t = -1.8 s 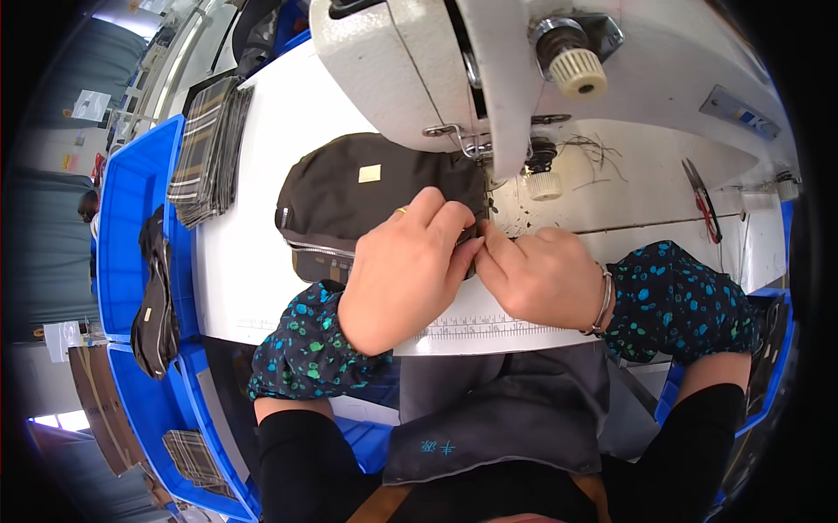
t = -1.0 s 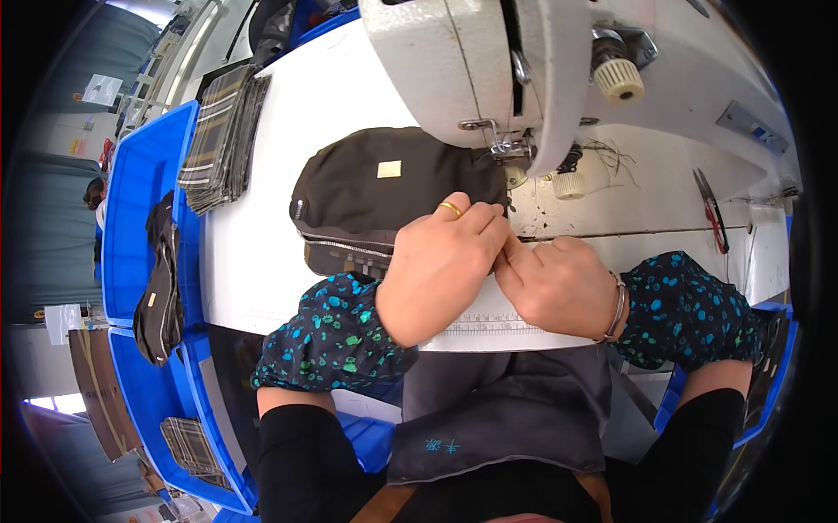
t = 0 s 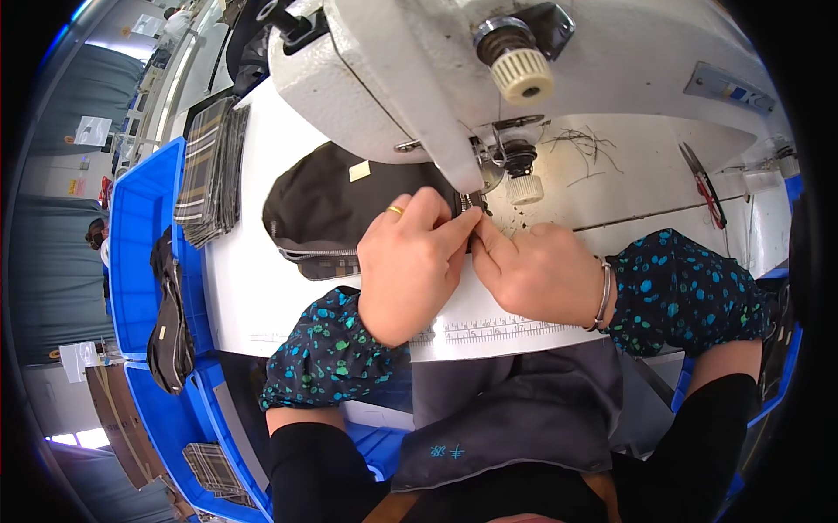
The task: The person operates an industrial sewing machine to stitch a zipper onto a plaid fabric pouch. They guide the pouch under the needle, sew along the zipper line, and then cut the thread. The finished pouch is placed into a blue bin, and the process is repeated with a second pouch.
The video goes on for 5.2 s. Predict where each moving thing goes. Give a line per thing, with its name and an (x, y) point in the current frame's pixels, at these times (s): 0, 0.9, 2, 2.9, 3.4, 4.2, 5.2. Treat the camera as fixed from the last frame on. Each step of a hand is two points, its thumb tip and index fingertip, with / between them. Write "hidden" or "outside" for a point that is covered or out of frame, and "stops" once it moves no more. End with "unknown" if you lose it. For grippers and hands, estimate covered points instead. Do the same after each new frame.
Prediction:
dark brown zippered pouch with plaid panel: (359, 204) (353, 187) (352, 207) (341, 209) (394, 259) (417, 264) (410, 259)
left hand: (456, 233)/(472, 210) (457, 213)/(465, 189) (459, 210)/(466, 187) (432, 213)/(452, 187) (464, 242)/(465, 199) (414, 189)/(408, 186) (451, 284)/(474, 259)
right hand: (500, 266)/(494, 242) (504, 239)/(489, 214) (495, 233)/(495, 224) (493, 240)/(467, 222) (504, 243)/(501, 233) (492, 218)/(495, 208) (505, 335)/(515, 322)

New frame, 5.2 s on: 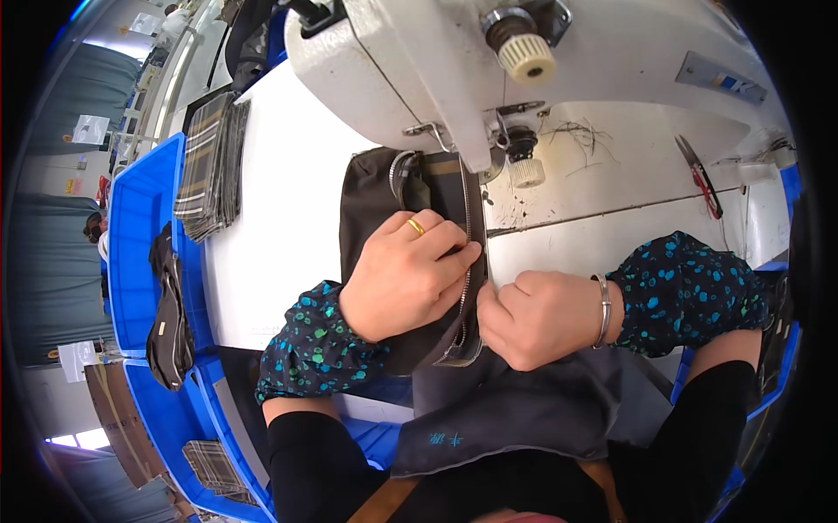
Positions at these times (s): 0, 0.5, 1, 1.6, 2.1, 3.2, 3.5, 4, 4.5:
dark brown zippered pouch with plaid panel: (411, 248) (414, 245) (408, 217) (414, 228) (403, 203) (397, 195) (393, 198) (379, 172) (380, 173)
left hand: (452, 273)/(475, 248) (457, 275)/(482, 246) (450, 200)/(468, 183) (434, 204)/(430, 188) (420, 221)/(438, 213) (463, 263)/(479, 249) (468, 270)/(486, 252) (457, 227)/(475, 206) (447, 228)/(463, 207)
right hand: (506, 324)/(516, 310) (507, 327)/(502, 303) (497, 258)/(507, 245) (487, 234)/(493, 226) (498, 259)/(506, 254) (503, 295)/(493, 260) (508, 311)/(500, 276) (499, 262)/(488, 233) (499, 256)/(483, 234)

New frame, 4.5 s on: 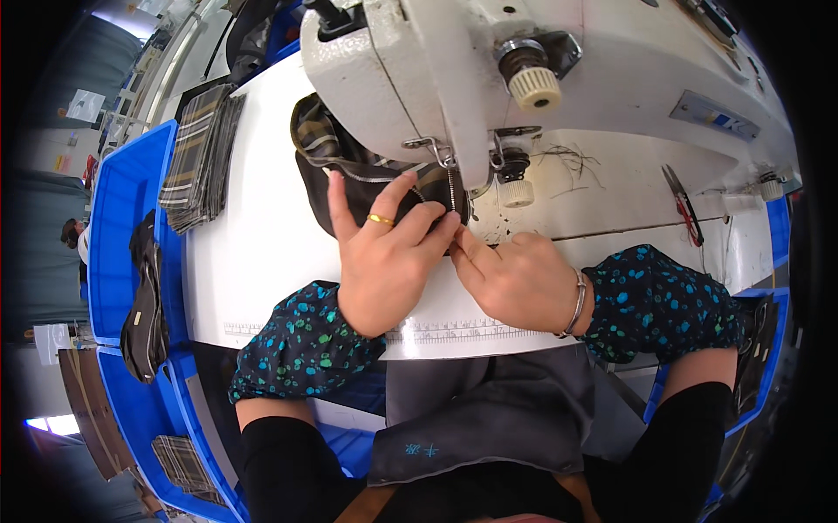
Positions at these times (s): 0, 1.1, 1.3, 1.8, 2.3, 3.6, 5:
dark brown zippered pouch with plaid panel: (369, 180) (352, 186) (347, 196) (341, 195) (337, 191) (351, 194) (350, 214)
left hand: (430, 240)/(448, 220) (438, 223)/(450, 189) (443, 226)/(451, 190) (421, 228)/(443, 188) (408, 216)/(439, 187) (416, 233)/(445, 199) (437, 230)/(456, 205)
right hand: (479, 271)/(465, 248) (474, 241)/(471, 227) (482, 236)/(475, 223) (474, 250)/(457, 232) (475, 248)/(452, 229) (467, 262)/(458, 231) (473, 270)/(471, 243)

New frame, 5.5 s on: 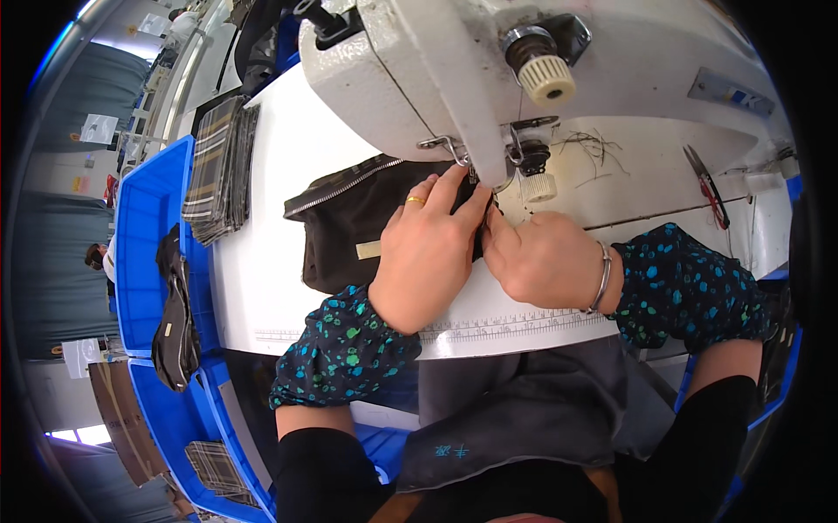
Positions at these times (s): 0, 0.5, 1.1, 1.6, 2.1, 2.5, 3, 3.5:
dark brown zippered pouch with plaid panel: (375, 222) (371, 211) (376, 212) (374, 201) (372, 208) (365, 207) (373, 207) (373, 208)
left hand: (467, 221)/(480, 195) (458, 216)/(473, 180) (469, 233)/(485, 204) (454, 228)/(465, 206) (453, 221)/(464, 199) (447, 216)/(462, 191) (455, 229)/(479, 207) (458, 228)/(482, 206)
right hand: (505, 258)/(502, 231) (504, 244)/(501, 224) (509, 261)/(503, 236) (506, 267)/(497, 240) (500, 254)/(491, 230) (489, 262)/(483, 245) (503, 263)/(489, 240) (501, 266)/(497, 244)

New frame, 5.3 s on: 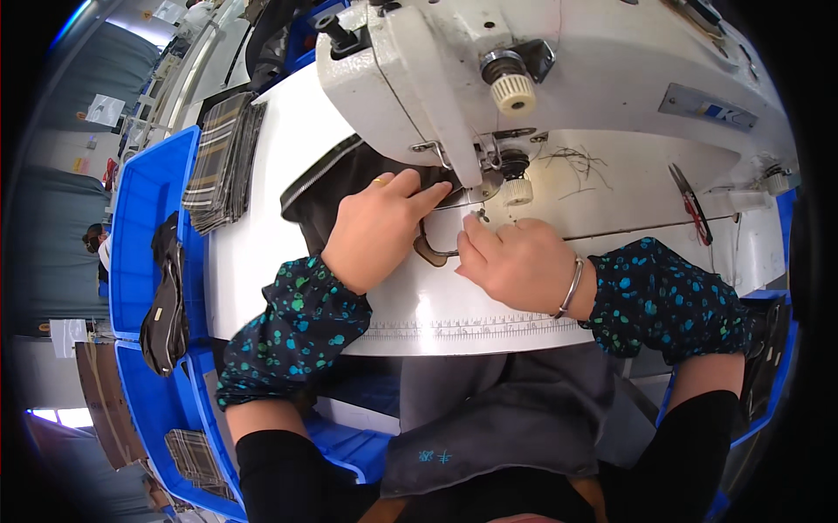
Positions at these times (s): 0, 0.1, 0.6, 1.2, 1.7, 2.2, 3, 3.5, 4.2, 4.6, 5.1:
dark brown zippered pouch with plaid panel: (354, 194) (396, 257) (412, 273) (416, 275) (415, 257) (415, 255) (412, 223) (403, 190) (405, 192) (408, 200) (407, 199)
left hand: (408, 219)/(432, 194) (429, 224)/(449, 201) (432, 229)/(445, 191) (467, 250)/(472, 219) (454, 279)/(473, 249) (446, 294)/(471, 254) (452, 245)/(477, 216) (433, 235)/(462, 195) (430, 267)/(455, 244) (443, 279)/(463, 257) (442, 282)/(462, 249)
right hand: (477, 263)/(476, 241) (469, 262)/(470, 246) (477, 296)/(477, 273) (492, 305)/(486, 272) (492, 332)/(501, 308) (498, 340)/(497, 307) (498, 287)/(496, 258) (492, 253)/(479, 240) (492, 266)/(489, 259) (494, 284)/(493, 272) (490, 285)/(486, 270)

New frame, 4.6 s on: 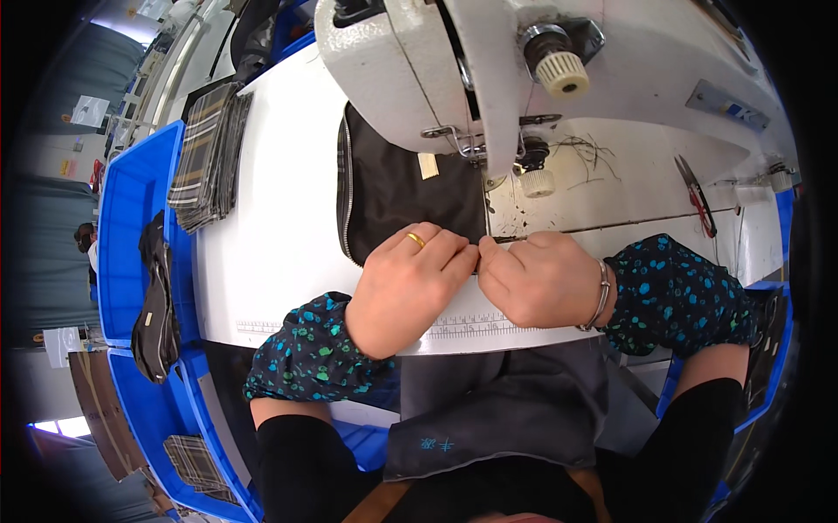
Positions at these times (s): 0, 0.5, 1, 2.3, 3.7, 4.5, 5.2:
dark brown zippered pouch with plaid panel: (409, 190) (408, 189) (395, 173) (389, 169) (376, 250) (737, 360) (747, 322)
left hand: (447, 273)/(468, 249) (446, 276)/(467, 241) (449, 230)/(468, 197) (438, 216)/(461, 192) (427, 278)/(439, 259) (517, 343)/(529, 332) (527, 323)/(532, 297)
right hand: (500, 276)/(499, 264) (496, 278)/(492, 262) (492, 229)/(498, 224) (507, 215)/(503, 210) (449, 204)/(463, 181) (750, 403)/(765, 401) (728, 333)/(752, 316)

